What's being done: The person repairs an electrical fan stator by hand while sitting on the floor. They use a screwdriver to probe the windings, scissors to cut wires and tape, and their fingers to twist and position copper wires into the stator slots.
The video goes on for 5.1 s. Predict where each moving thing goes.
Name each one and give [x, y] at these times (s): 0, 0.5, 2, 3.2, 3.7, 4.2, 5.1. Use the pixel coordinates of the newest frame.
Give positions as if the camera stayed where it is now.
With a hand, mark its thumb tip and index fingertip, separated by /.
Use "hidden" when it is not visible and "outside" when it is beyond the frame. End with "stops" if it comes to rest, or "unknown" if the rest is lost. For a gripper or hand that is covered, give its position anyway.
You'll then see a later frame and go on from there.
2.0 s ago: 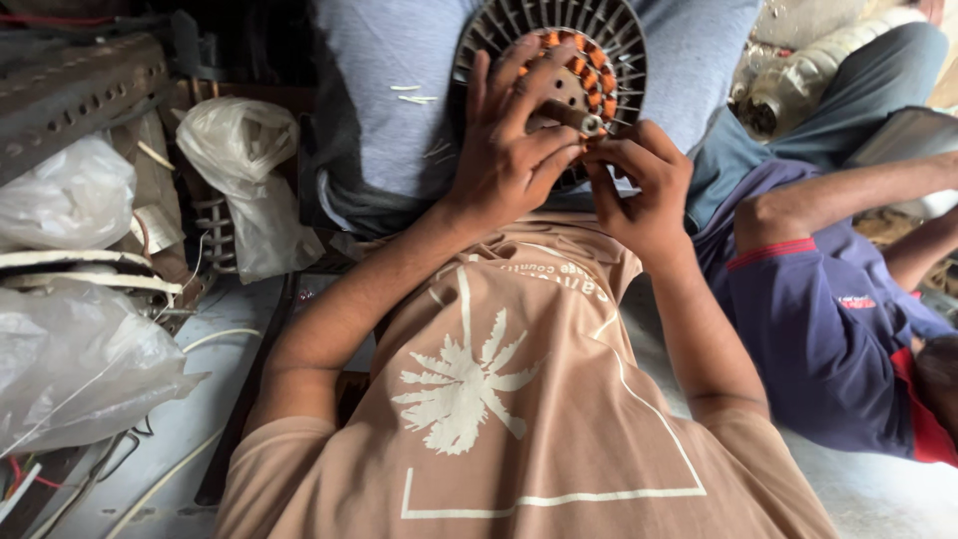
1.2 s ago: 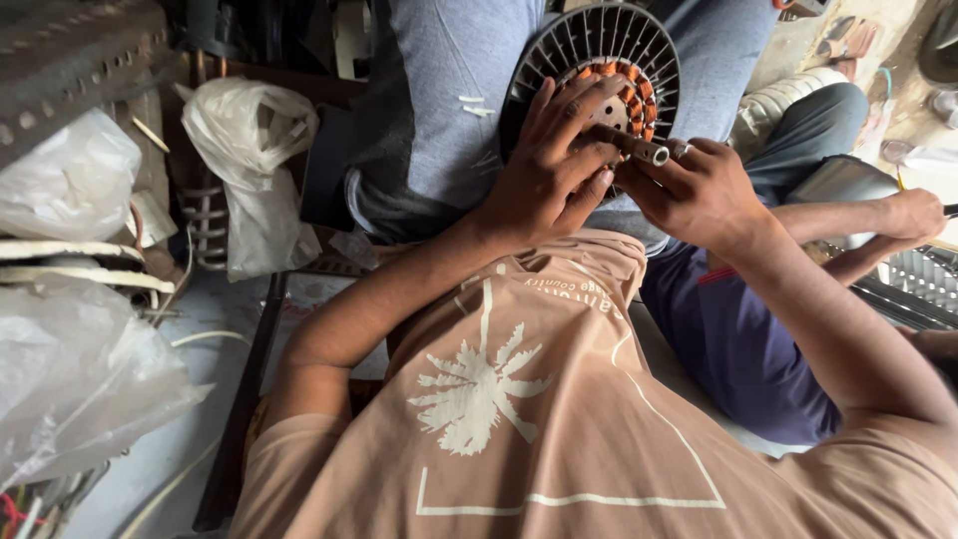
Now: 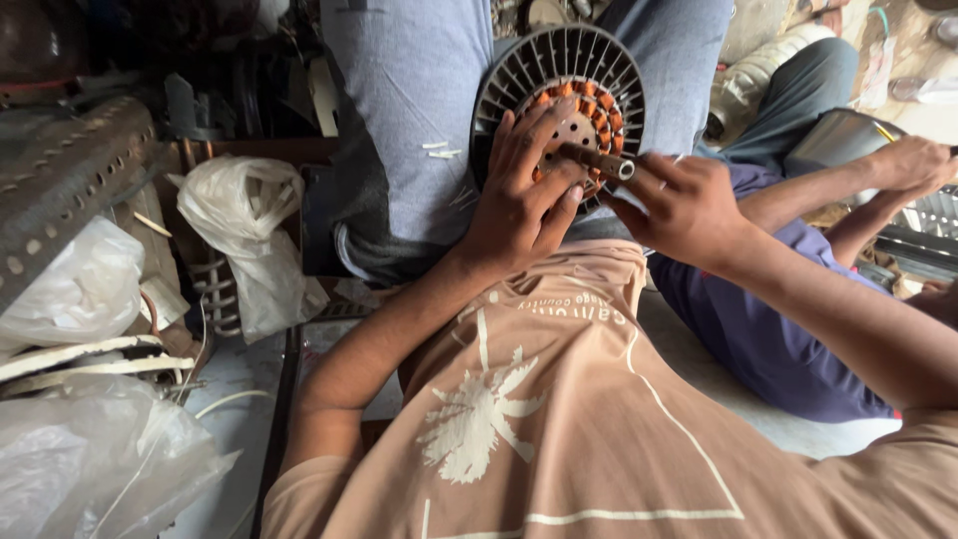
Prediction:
fan stator with copper windings: [570, 138] [570, 144] [554, 149] [552, 146] [554, 147] [546, 150] [546, 150]
small white insulation sleeve: hidden hidden [452, 191] [452, 191] [452, 191] [448, 189] [469, 202]
left hand: [576, 186]/[578, 174] [578, 190]/[580, 175] [432, 144]/[422, 133] [448, 207]/[431, 206] [438, 201]/[427, 209] [448, 201]/[428, 206] [480, 207]/[476, 198]
right hand: [615, 199]/[615, 179] [614, 204]/[616, 190] [606, 192]/[605, 191] [593, 193]/[599, 199] [600, 196]/[597, 200] [618, 197]/[609, 210] [600, 250]/[601, 241]

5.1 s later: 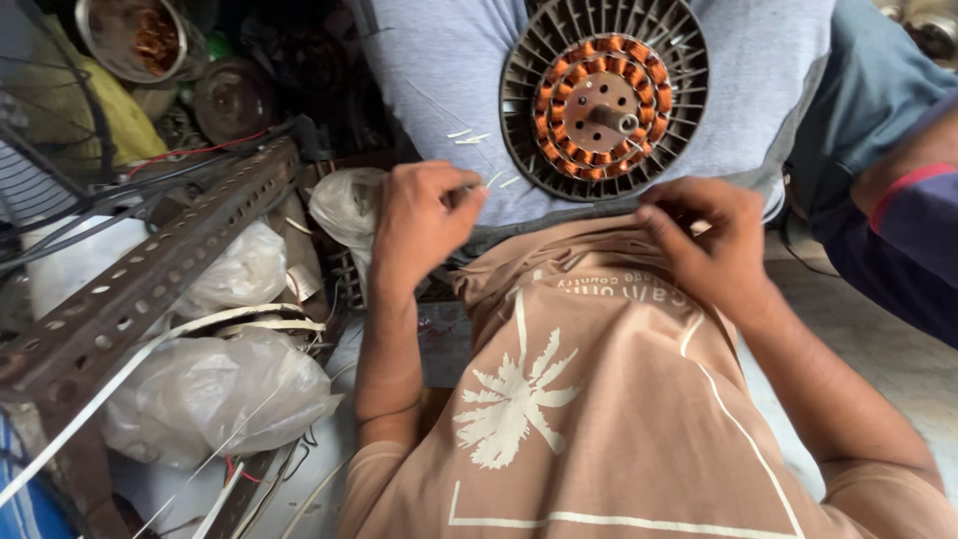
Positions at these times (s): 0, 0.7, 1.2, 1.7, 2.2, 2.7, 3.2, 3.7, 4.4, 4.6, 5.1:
fan stator with copper windings: [602, 108] [565, 106] [580, 110] [584, 104] [572, 106] [569, 102] [565, 101] [561, 102] [569, 103] stops
left hand: [489, 190]/[486, 181] [573, 181]/[567, 153] [587, 172]/[584, 155] [580, 194]/[577, 184] [581, 173]/[577, 162] [588, 176]/[586, 171] [591, 174]/[589, 169] [588, 173]/[587, 168] [579, 173]/[576, 166] [579, 176]/[574, 168] [574, 180]/[570, 162]
right hand: [639, 211]/[642, 201] [624, 193]/[624, 185] [627, 191]/[632, 183] [633, 183]/[638, 177] [629, 183]/[633, 177] [624, 179]/[626, 174] [619, 174]/[619, 167] [613, 173]/[614, 166] [602, 175]/[605, 169] stops

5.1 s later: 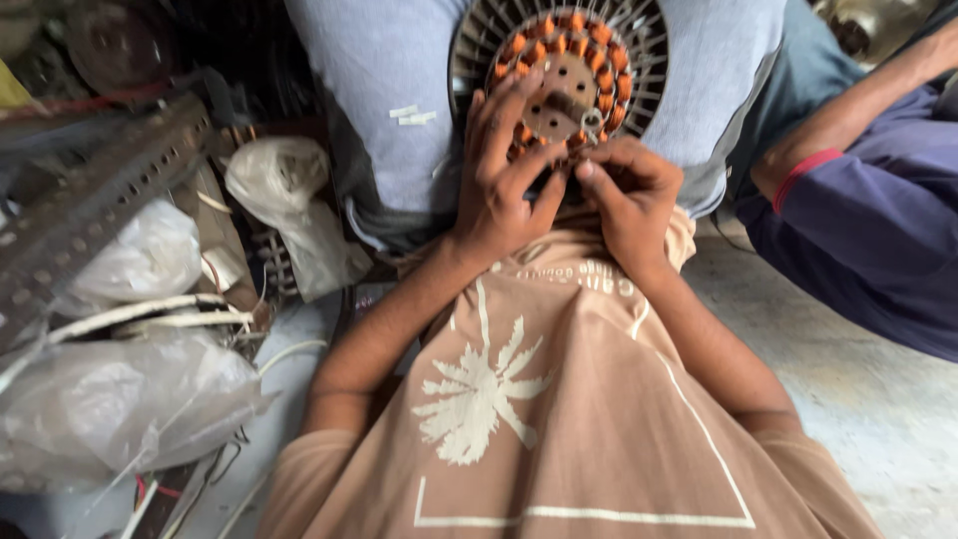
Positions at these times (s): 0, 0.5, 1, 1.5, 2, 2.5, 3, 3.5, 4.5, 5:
small white insulation sleeve: [440, 165] [440, 165] [440, 165] [440, 165] [440, 165] [435, 165] [433, 183] [442, 173] hidden hidden
left hand: [560, 172]/[557, 152] [552, 178]/[556, 149] [567, 167]/[559, 156] [565, 168]/[563, 159] [432, 179]/[420, 161] [424, 177]/[417, 167] [458, 188]/[444, 178] [434, 183]/[424, 174] [567, 227]/[567, 209] [541, 177]/[529, 156]
right hand: [582, 171]/[587, 166] [571, 171]/[581, 160] [585, 170]/[596, 168] [579, 168]/[584, 158] [582, 166]/[581, 163] [612, 176]/[613, 173] [627, 179]/[630, 179] [635, 184]/[635, 184] [585, 227]/[586, 219] [628, 189]/[640, 168]

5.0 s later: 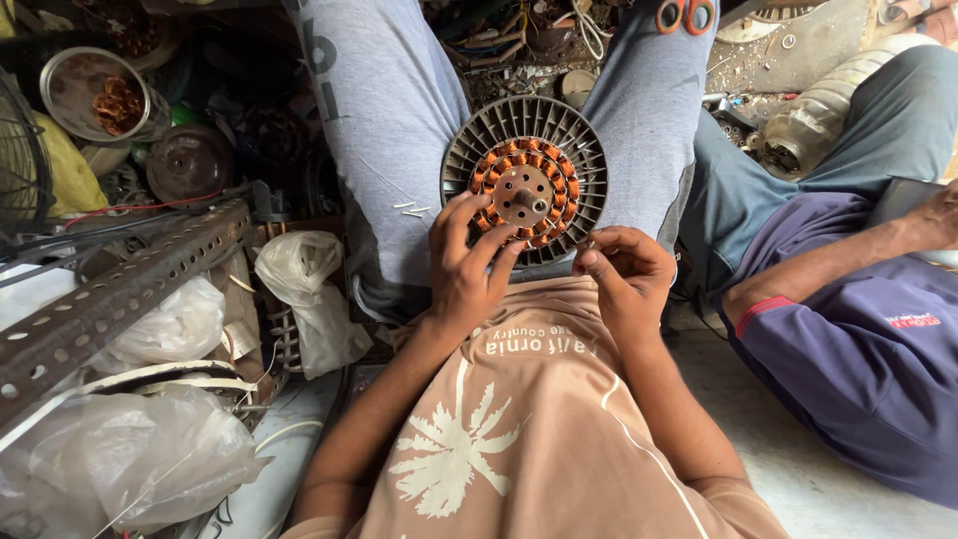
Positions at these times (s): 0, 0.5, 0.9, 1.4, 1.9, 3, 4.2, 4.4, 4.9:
fan stator with copper windings: [522, 193] [522, 193] [522, 193] [522, 193] [522, 193] [524, 170] stops
small white insulation sleeve: [456, 240] [459, 235] [463, 237] [492, 254] [545, 273] hidden hidden hidden hidden
left hand: [516, 246]/[507, 230] [450, 245]/[442, 240] [455, 246]/[444, 245] [489, 263]/[477, 256] [540, 279]/[529, 268] [555, 212]/[557, 203] [543, 219]/[537, 206] [540, 224]/[535, 204] [537, 216]/[534, 206]
right hand: [586, 255]/[593, 239] [576, 247]/[580, 236] [585, 249]/[587, 237] [605, 239]/[608, 232] [553, 270]/[556, 264] [586, 204]/[586, 200] [552, 209]/[559, 202] [546, 211]/[556, 205] [544, 211]/[551, 200]

